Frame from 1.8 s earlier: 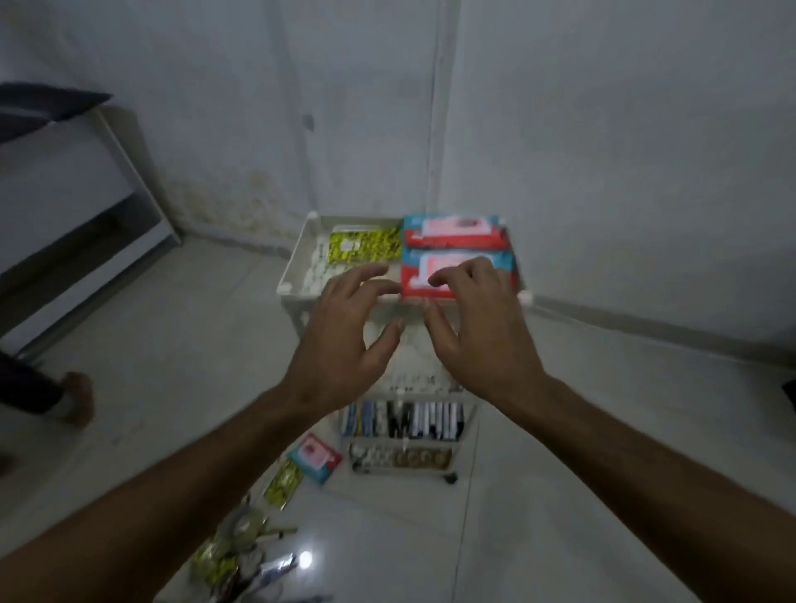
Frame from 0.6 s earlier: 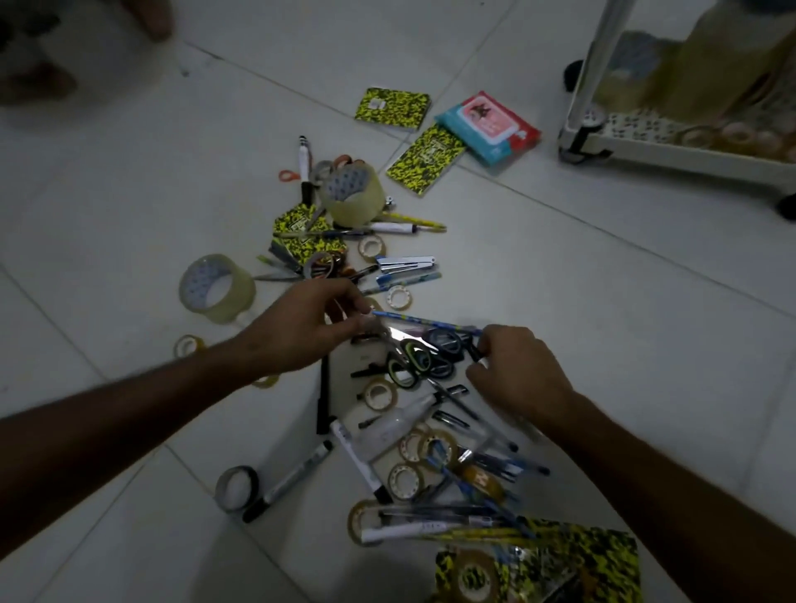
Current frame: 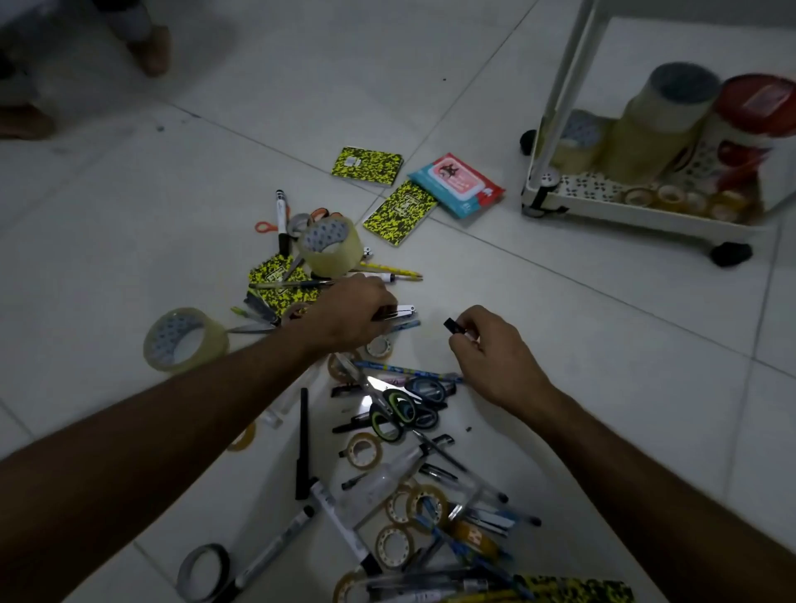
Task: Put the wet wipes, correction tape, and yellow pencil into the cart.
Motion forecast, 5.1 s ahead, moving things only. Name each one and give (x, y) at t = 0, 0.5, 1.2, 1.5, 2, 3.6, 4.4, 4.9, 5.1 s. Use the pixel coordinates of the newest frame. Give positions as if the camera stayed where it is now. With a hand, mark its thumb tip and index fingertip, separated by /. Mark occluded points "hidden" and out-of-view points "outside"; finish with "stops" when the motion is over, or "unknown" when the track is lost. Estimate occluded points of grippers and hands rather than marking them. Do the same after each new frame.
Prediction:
white marker with black cap: (458, 329) (509, 245) outside outside hidden hidden hidden hidden hidden
blue and silver stapler: (396, 312) (443, 238) outside outside outside hidden hidden hidden hidden
left hand: (397, 322)/(384, 320) (432, 244)/(433, 248) outside outside outside unknown
right hand: (457, 333)/(458, 337) (516, 249)/(499, 242) outside outside outside unknown

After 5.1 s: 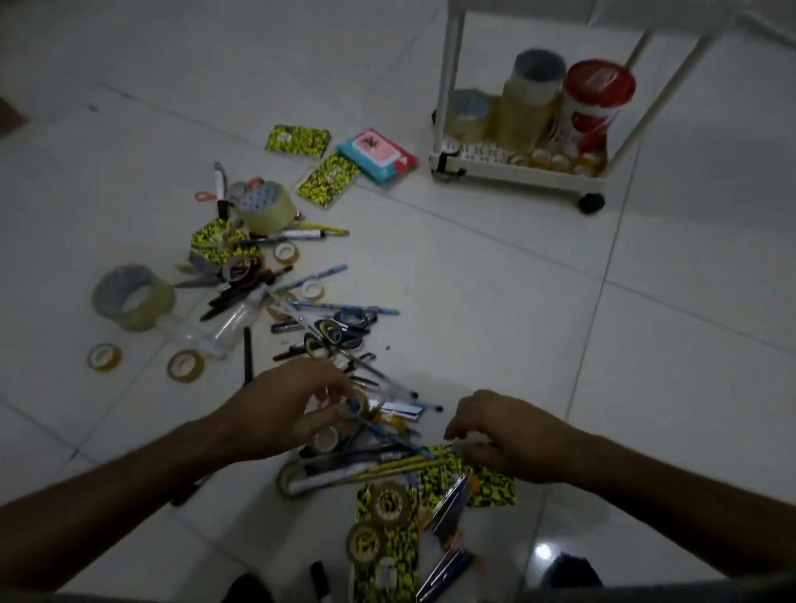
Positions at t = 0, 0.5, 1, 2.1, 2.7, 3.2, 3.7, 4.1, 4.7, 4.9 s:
pair of yellow pencils: (396, 468) (400, 456) (435, 439) (471, 314) outside outside outside stops
black pen and blue pencil: hidden (361, 439) (364, 437) (394, 325) outside outside outside outside outside outside
left hand: (347, 408)/(354, 397) (354, 467)/(357, 448) (353, 447)/(353, 441) (377, 336)/(377, 344) outside/(448, 32) outside outside outside outside outside
right hand: (452, 444)/(442, 431) (433, 456)/(436, 451) (467, 430)/(467, 433) (510, 347)/(514, 367) (626, 2)/(606, 39) outside outside outside outside outside

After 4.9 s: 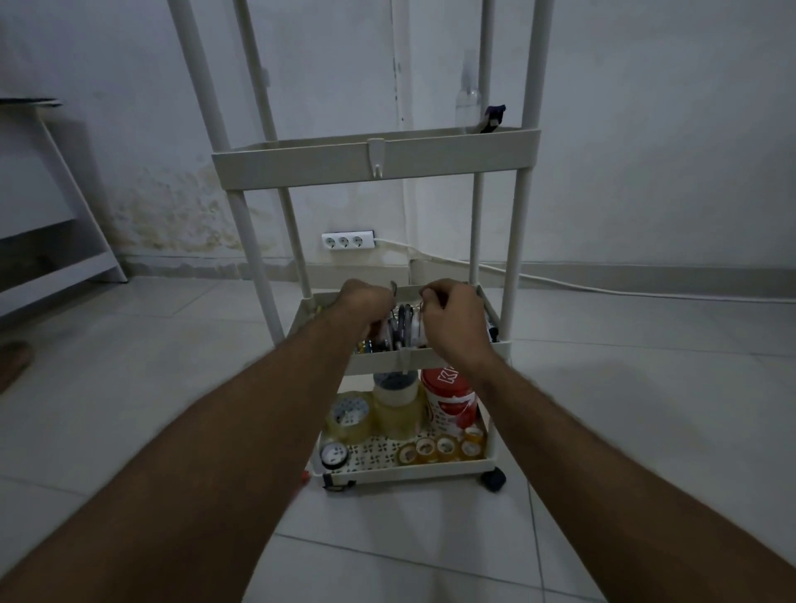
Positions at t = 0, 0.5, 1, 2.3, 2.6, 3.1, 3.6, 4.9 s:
orange stapler: outside outside outside outside outside (238, 510) (309, 98) (433, 141)
dark metal stapler: hidden hidden hidden hidden outside (308, 448) (440, 40) (455, 122)
left hand: (391, 305)/(386, 310) (373, 395)/(364, 372) outside outside outside (223, 486)/(258, 478) (316, 46)/(333, 94) (435, 132)/(410, 138)
right hand: (431, 289)/(420, 294) (406, 366)/(398, 375) outside unknown

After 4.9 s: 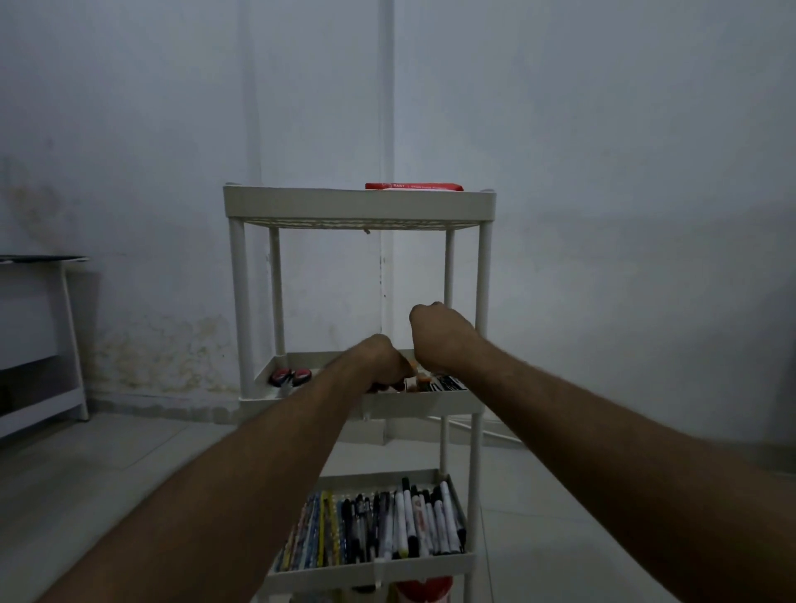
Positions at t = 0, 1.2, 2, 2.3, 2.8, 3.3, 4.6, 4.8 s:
left hand: (411, 371)/(392, 378) outside outside outside outside outside outside outside
right hand: (431, 338)/(425, 335) outside outside outside unknown

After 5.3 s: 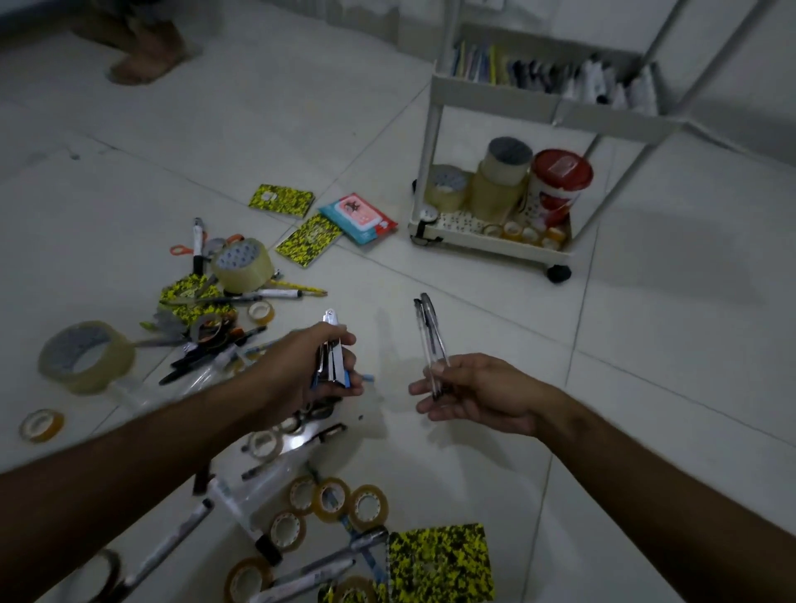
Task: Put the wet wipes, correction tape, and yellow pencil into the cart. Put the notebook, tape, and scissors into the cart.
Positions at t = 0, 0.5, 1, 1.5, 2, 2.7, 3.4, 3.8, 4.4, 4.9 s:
blue and silver stapler: (332, 352) (382, 228) (476, 96) (471, 95) outside outside outside outside stops
bunch of clear pens with black caps: (432, 342) (494, 185) (570, 23) (563, 65) hidden hidden hidden hidden hidden hidden
left hand: (342, 325)/(353, 345) (401, 199)/(408, 214) (497, 36)/(504, 63) (486, 44)/(494, 67) outside outside outside (443, 168)/(454, 116) (356, 481)/(364, 470) (357, 505)/(364, 489)
right hand: (431, 368)/(424, 377) (490, 214)/(479, 224) (568, 59)/(561, 63) (559, 75)/(577, 64) outside outside outside (543, 116)/(548, 124) (433, 563)/(420, 500) (440, 565)/(449, 526)

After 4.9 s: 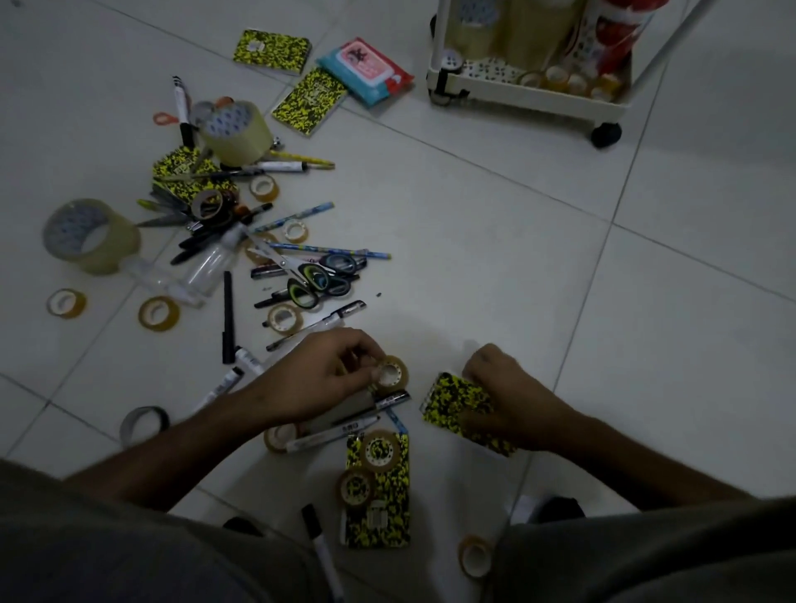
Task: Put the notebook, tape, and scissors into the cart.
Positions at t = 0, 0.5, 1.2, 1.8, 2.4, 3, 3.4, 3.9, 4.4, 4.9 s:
yellow and black notebook: (468, 413) (379, 375) (340, 362) (346, 266) hidden hidden hidden hidden hidden hidden
yellow and black notebook: (377, 490) (377, 490) (380, 484) (426, 326) hidden hidden hidden hidden hidden hidden
small brown tape roll: (379, 451) (379, 451) (385, 454) (374, 430) hidden hidden hidden hidden hidden hidden
small brown tape roll: (357, 487) (357, 487) (355, 481) (352, 464) hidden hidden hidden hidden hidden hidden
left hand: (379, 370)/(385, 357) (361, 359)/(380, 352) (325, 348)/(346, 328) (327, 248)/(347, 236) unknown
right hand: (459, 421)/(468, 390) (415, 387)/(410, 376) (394, 466)/(410, 438) (449, 305)/(445, 296) unknown

